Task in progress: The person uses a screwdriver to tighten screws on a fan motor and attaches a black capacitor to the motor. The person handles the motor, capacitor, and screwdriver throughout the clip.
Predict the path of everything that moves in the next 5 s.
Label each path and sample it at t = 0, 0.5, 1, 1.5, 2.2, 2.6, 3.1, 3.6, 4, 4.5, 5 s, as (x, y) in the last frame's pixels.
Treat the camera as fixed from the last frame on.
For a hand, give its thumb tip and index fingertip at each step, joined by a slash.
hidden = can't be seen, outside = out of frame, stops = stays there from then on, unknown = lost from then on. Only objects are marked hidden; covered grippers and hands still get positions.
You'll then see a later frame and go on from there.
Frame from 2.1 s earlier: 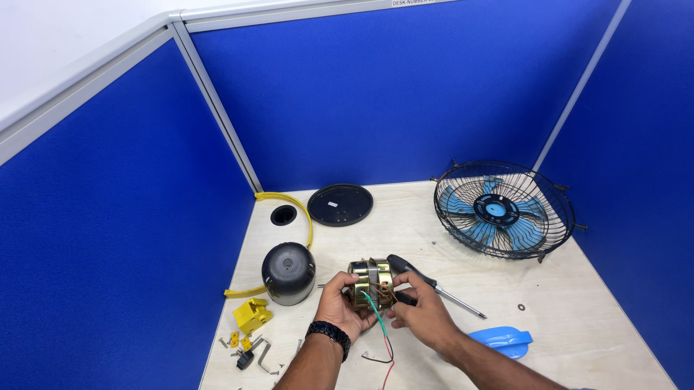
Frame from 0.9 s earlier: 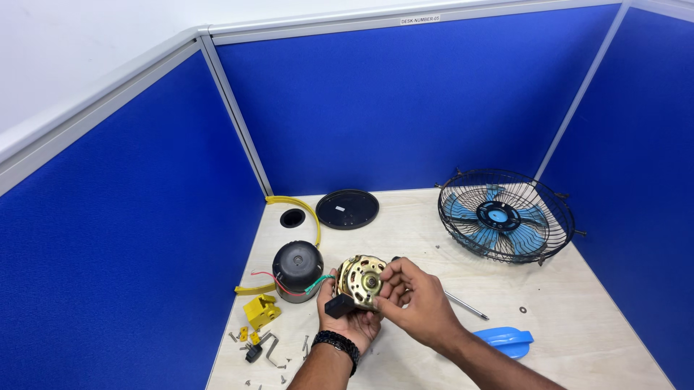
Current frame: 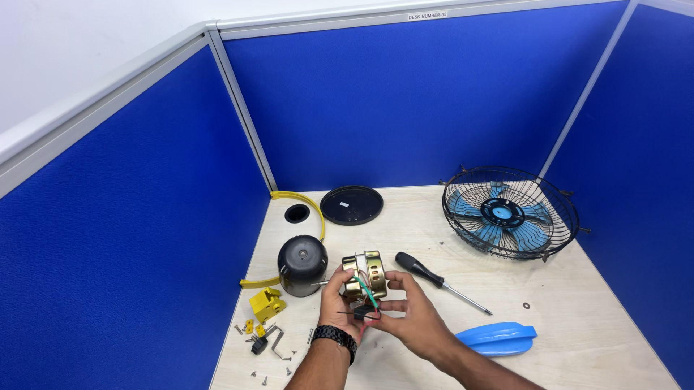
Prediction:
black capacitor: (362, 312) (374, 315) (378, 305) (383, 291) (388, 295) (396, 280) (392, 278) (395, 280) (394, 283) (398, 282) (387, 282)
left hand: (348, 271)/(354, 263) (344, 278)/(356, 278) (318, 274)/(350, 270) (324, 270)/(348, 264) (321, 263)/(347, 259) (333, 265)/(349, 259) (336, 263)/(359, 263) (344, 272)/(368, 271) (354, 266)/(368, 266) (374, 281)/(372, 270) (367, 291)/(370, 283)
right hand: (366, 321)/(384, 276) (375, 325)/(384, 287) (375, 316)/(376, 298) (385, 282)/(382, 284) (383, 280)/(384, 283) (398, 265)/(390, 276) (385, 291)/(389, 277) (384, 293)/(396, 278) (387, 299)/(390, 275) (393, 287)/(398, 279) (395, 291)/(391, 275)

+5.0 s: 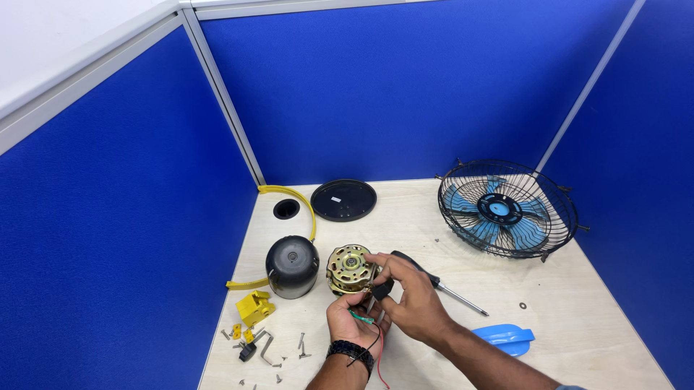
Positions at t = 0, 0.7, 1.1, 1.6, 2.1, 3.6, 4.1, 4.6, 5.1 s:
brass-coloured fan motor: (351, 270) (368, 266) (363, 300) (366, 309) (366, 279) (355, 289) stops
black capacitor: (382, 289) (396, 285) (392, 294) (405, 295) (403, 272) (387, 279) (389, 278) (389, 286) (402, 288)
left hand: (360, 295)/(362, 286) (382, 300)/(347, 246) (375, 313)/(347, 258) (374, 312)/(352, 287) (379, 294)/(350, 263) (376, 286)/(348, 267) (375, 290)/(350, 269) (373, 290)/(347, 268) (389, 313)/(353, 270)
right hand: (390, 299)/(386, 283) (397, 297)/(390, 281) (386, 305)/(382, 288) (402, 314)/(400, 297) (408, 280)/(401, 263) (383, 285)/(386, 275) (383, 288)/(387, 274) (387, 281)/(383, 273) (401, 267)/(393, 281)

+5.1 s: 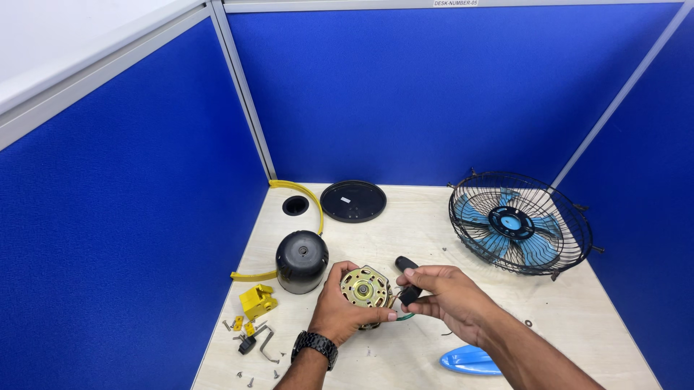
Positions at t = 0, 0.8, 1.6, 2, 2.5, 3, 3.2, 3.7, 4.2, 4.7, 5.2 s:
brass-coloured fan motor: (365, 294) (362, 294) (367, 296) (369, 300) (367, 306) (368, 306) (367, 306) (375, 306) stops
black capacitor: (409, 294) (397, 287) (397, 290) (401, 294) (401, 300) (399, 298) (398, 296) (413, 287) (409, 275) stops
left hand: (395, 317)/(361, 272) (388, 303)/(358, 274) (393, 307)/(358, 275) (378, 299)/(359, 278) (378, 302)/(356, 285) (386, 300)/(356, 284) (386, 299)/(354, 285) (395, 304)/(359, 285) (399, 303)/(354, 283) (396, 309)/(353, 287) (401, 313)/(358, 287)
right hand: (410, 273)/(400, 287) (398, 282)/(391, 288) (403, 283)/(396, 290) (403, 294)/(398, 298) (405, 300)/(398, 304) (405, 297)/(399, 301) (404, 296)/(404, 288) (407, 301)/(408, 278) (401, 287)/(403, 264) (408, 287)/(416, 268) (398, 282)/(404, 262)

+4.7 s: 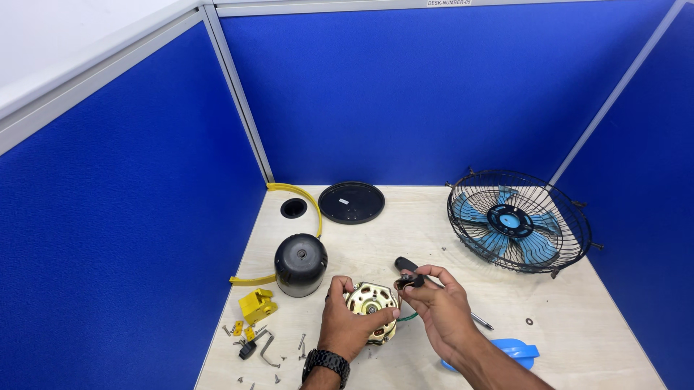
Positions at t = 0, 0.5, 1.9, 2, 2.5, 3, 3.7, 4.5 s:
brass-coloured fan motor: (372, 310) (377, 311) (364, 307) (364, 307) (362, 303) (361, 299) (369, 302) (373, 306)
black capacitor: (411, 281) (411, 279) (398, 311) (397, 315) (402, 292) (395, 305) (404, 316) (401, 321)
left hand: (398, 312)/(354, 290) (403, 316)/(359, 290) (375, 299)/(355, 283) (376, 301)/(359, 282) (383, 309)/(357, 280) (370, 299)/(355, 274) (374, 306)/(368, 276) (382, 312)/(372, 284)
right hand: (409, 289)/(417, 269) (400, 284)/(405, 264) (387, 325)/(392, 300) (386, 327)/(389, 313) (404, 308)/(405, 289) (397, 305)/(388, 293) (403, 319)/(393, 306) (400, 314)/(400, 308)

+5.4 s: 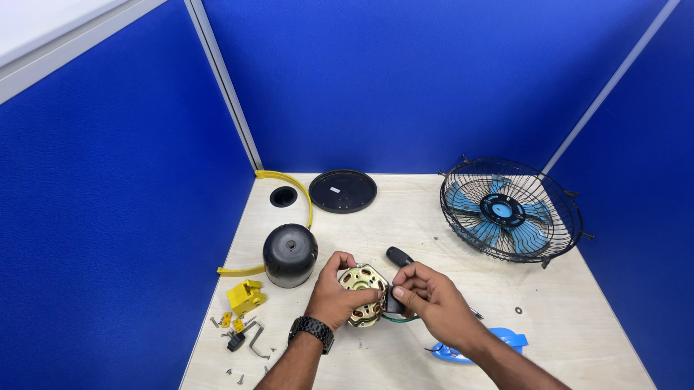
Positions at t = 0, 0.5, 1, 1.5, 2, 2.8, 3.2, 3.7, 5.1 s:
brass-coloured fan motor: (362, 292) (350, 281) (355, 281) (363, 282) (378, 287) (374, 287) (375, 287) (375, 289) (367, 287)
black capacitor: (395, 301) (376, 268) (384, 268) (393, 268) hidden hidden (409, 275) (410, 275) (397, 267)
small metal screw: (436, 238) (426, 239) (416, 239) (406, 240) (399, 280) hidden hidden hidden (404, 312)
left hand: (379, 294)/(355, 269) (361, 273)/(347, 249) (369, 271)/(355, 256) (376, 272)/(356, 260) (395, 281)/(368, 267) (395, 282)/(365, 268) (392, 281)/(365, 266) (393, 283)/(365, 267) (381, 274)/(356, 265)
right hand: (395, 291)/(394, 288) (442, 247)/(425, 229) (423, 254)/(408, 249) (411, 244)/(406, 235) (404, 289)/(409, 281) (401, 287)/(401, 265) (397, 287)/(404, 248) (397, 286)/(397, 266) (443, 311)/(443, 303)

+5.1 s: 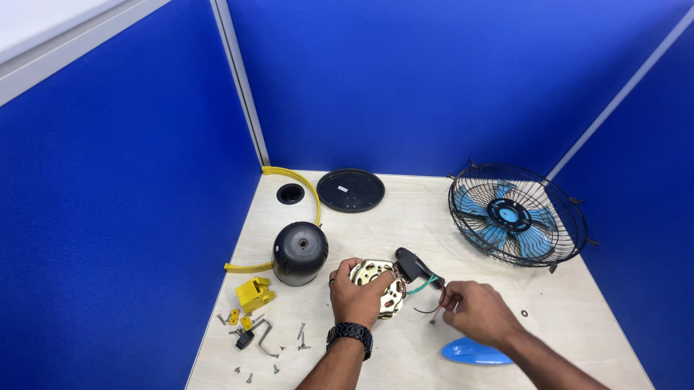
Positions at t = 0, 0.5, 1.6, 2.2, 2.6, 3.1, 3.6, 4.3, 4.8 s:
brass-coloured fan motor: (378, 287) (374, 285) (372, 283) (376, 281) (372, 279) (370, 280) (368, 284) (367, 284) (362, 282)
black capacitor: (409, 268) (404, 261) (400, 258) (403, 258) (396, 254) (396, 256) (401, 259) (396, 268) (388, 264)
black-handled screwdriver: (437, 281) (437, 281) (437, 279) (459, 270) (450, 283) (456, 289) (456, 289) (456, 289) hidden
blue plastic cover: (475, 351) (510, 334) (488, 353) stops
left hand: (394, 275)/(367, 265) (390, 272)/(360, 264) (388, 269)/(358, 264) (391, 268)/(361, 263) (384, 265)/(355, 260) (384, 264)/(354, 259) (381, 263)/(359, 264) (385, 264)/(362, 259) (369, 255)/(357, 260)
right hand: (452, 312)/(451, 305) (428, 316)/(433, 300) (433, 287)/(439, 276) (453, 281)/(462, 276) (451, 294)/(456, 276) (394, 256)/(387, 247) (408, 266)/(400, 254) (401, 282)/(395, 266) (394, 278)/(385, 267)

